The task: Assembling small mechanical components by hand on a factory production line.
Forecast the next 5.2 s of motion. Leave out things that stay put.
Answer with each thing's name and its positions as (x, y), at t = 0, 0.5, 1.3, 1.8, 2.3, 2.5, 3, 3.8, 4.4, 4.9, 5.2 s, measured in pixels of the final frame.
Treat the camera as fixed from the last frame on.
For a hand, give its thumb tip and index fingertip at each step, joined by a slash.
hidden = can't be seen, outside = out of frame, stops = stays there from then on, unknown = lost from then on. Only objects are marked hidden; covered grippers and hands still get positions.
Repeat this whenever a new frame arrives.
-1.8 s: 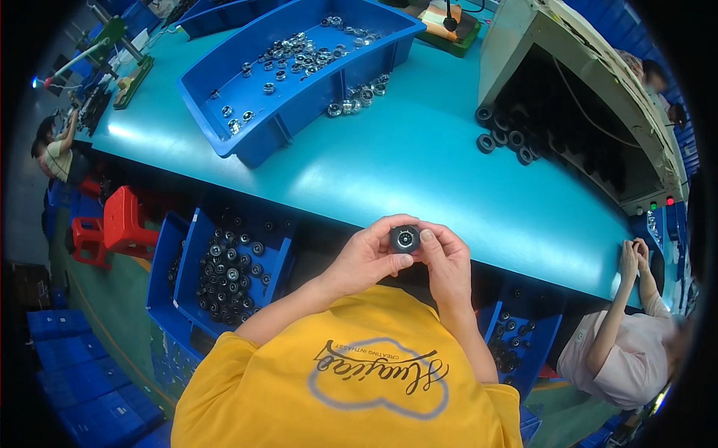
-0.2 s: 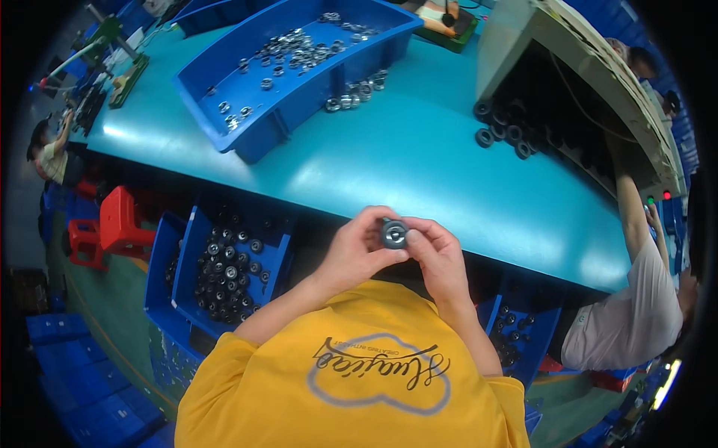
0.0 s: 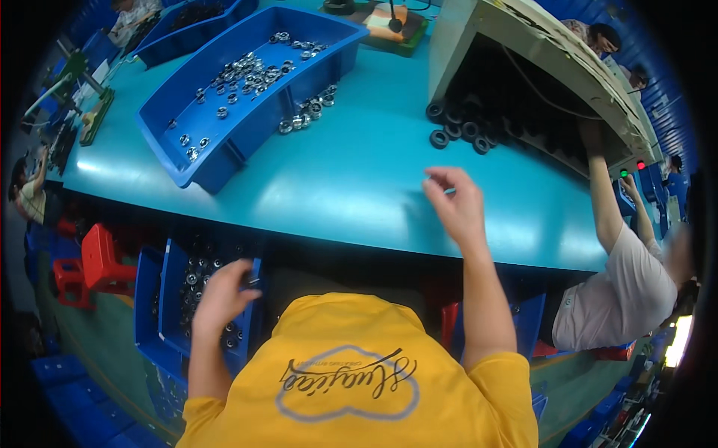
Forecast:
black rubber tire: (439, 139) (395, 165) (353, 243) (349, 245) (354, 245) stops
left hand: (256, 294)/(249, 268) (324, 259)/(328, 230) (338, 240)/(365, 224) (364, 267)/(354, 230) (362, 266)/(357, 230) (362, 265)/(357, 231) (364, 265)/(357, 229) (338, 247)/(376, 241) (339, 243)/(372, 231) (342, 247)/(363, 224) (343, 247)/(363, 224)
right hand: (424, 187)/(426, 174) (402, 186)/(404, 172) (360, 263)/(373, 233) (367, 253)/(364, 235) (371, 249)/(365, 234) (369, 252)/(366, 234) (368, 255)/(365, 233) (355, 268)/(362, 231) stops

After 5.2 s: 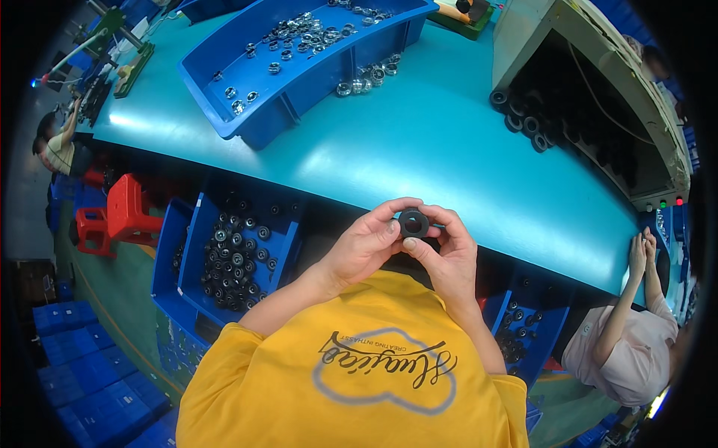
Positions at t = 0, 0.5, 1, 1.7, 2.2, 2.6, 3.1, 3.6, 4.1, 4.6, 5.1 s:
left hand: (397, 224)/(419, 203) (410, 245)/(415, 205) (409, 246)/(424, 227) (393, 220)/(428, 224) unknown

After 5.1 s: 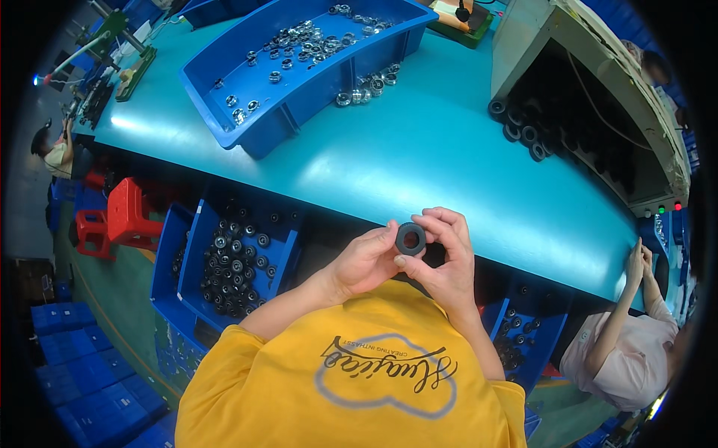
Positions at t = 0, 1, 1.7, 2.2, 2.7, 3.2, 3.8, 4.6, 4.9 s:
black rubber tire: (411, 239) (368, 214) (358, 223) (398, 226) (407, 232) (403, 228) stops
chrome wheel hub: (343, 99) (343, 99) (397, 166) (441, 231) (431, 243) (432, 240) stops
left hand: (386, 219)/(424, 234) (343, 196)/(386, 206) (324, 202)/(371, 209) (371, 202)/(411, 215) (386, 213)/(417, 215) (380, 207)/(415, 217) (379, 206)/(413, 213) stops
right hand: (401, 262)/(416, 223) (405, 170)/(404, 147) (357, 146)/(361, 134) (433, 243)/(441, 221) (422, 255)/(436, 235) (423, 252)/(435, 233) (420, 251)/(432, 228) (428, 246)/(436, 223) (426, 246)/(432, 223)

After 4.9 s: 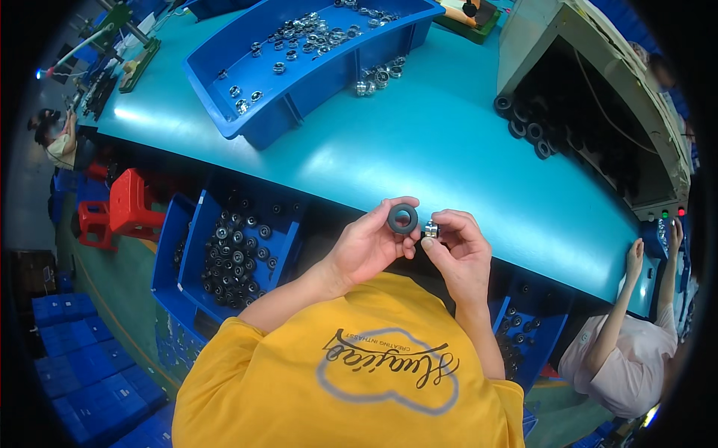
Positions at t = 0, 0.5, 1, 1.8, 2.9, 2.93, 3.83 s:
black rubber tire: (403, 218) (404, 221) (413, 226) (411, 225) (408, 221) (407, 221) (423, 227)
chrome wheel hub: (431, 230) (447, 225) (419, 233) (412, 231) (408, 224) (407, 224) (425, 229)
left hand: (381, 199)/(415, 205) (382, 199)/(416, 206) (402, 220)/(422, 216) (413, 230)/(418, 214) (411, 221)/(419, 210) (410, 221)/(418, 211) (416, 244)/(434, 208)
right hand: (428, 241)/(435, 218) (452, 229)/(444, 211) (421, 240)/(426, 225) (413, 245)/(421, 222) (415, 238)/(419, 217) (415, 238)/(419, 217) (421, 232)/(421, 220)

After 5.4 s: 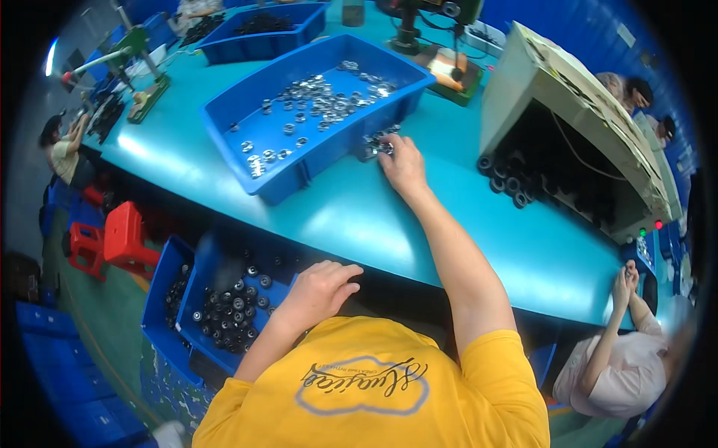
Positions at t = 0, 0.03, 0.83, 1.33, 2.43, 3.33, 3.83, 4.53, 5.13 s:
black rubber tire: (486, 164) (486, 164) (460, 164) (403, 272) (393, 276) (384, 269) (392, 271) (398, 274) (400, 277)
chrome wheel hub: (385, 148) (386, 150) (457, 192) (457, 192) (458, 191) (434, 252) (404, 275) (420, 273) (406, 284)
left hand: (346, 287)/(350, 271) (350, 287)/(354, 272) (389, 291)/(393, 275) (390, 272)/(412, 251) (383, 281)/(402, 253) (398, 285)/(391, 257) (398, 287)/(399, 258) (406, 292)/(407, 258) (406, 298)/(409, 264)
right hand: (380, 155)/(382, 141) (384, 160)/(385, 145) (463, 185)/(471, 164) (404, 292)/(410, 260) (452, 214)/(452, 195) (436, 260)/(435, 245) (400, 287)/(407, 268) (425, 278)/(419, 265) (407, 288)/(411, 276)

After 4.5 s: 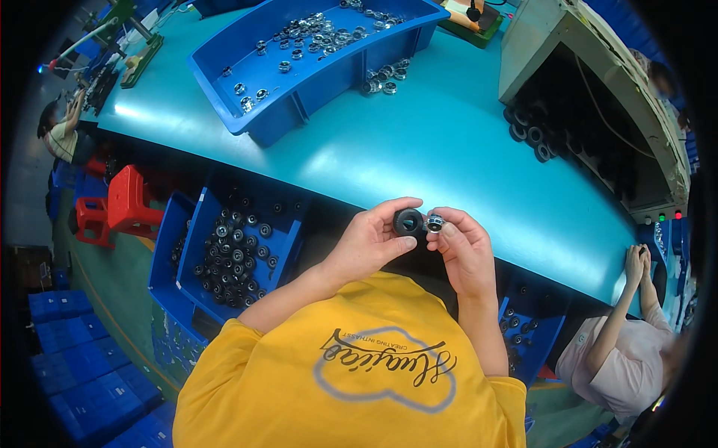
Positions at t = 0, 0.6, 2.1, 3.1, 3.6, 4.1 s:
chrome wheel hub: (434, 223) (417, 235) (417, 227) (406, 229) (407, 232) (404, 216)
left hand: (416, 245)/(419, 204) (416, 251)/(421, 212) (400, 216)/(419, 205) (411, 235)/(416, 216) (411, 238)/(421, 220) (404, 221)/(413, 209)
right hand: (439, 229)/(433, 214) (418, 239)/(423, 226) (410, 239)/(424, 219) (406, 250)/(415, 217) (415, 244)/(419, 221) (404, 255)/(404, 249)

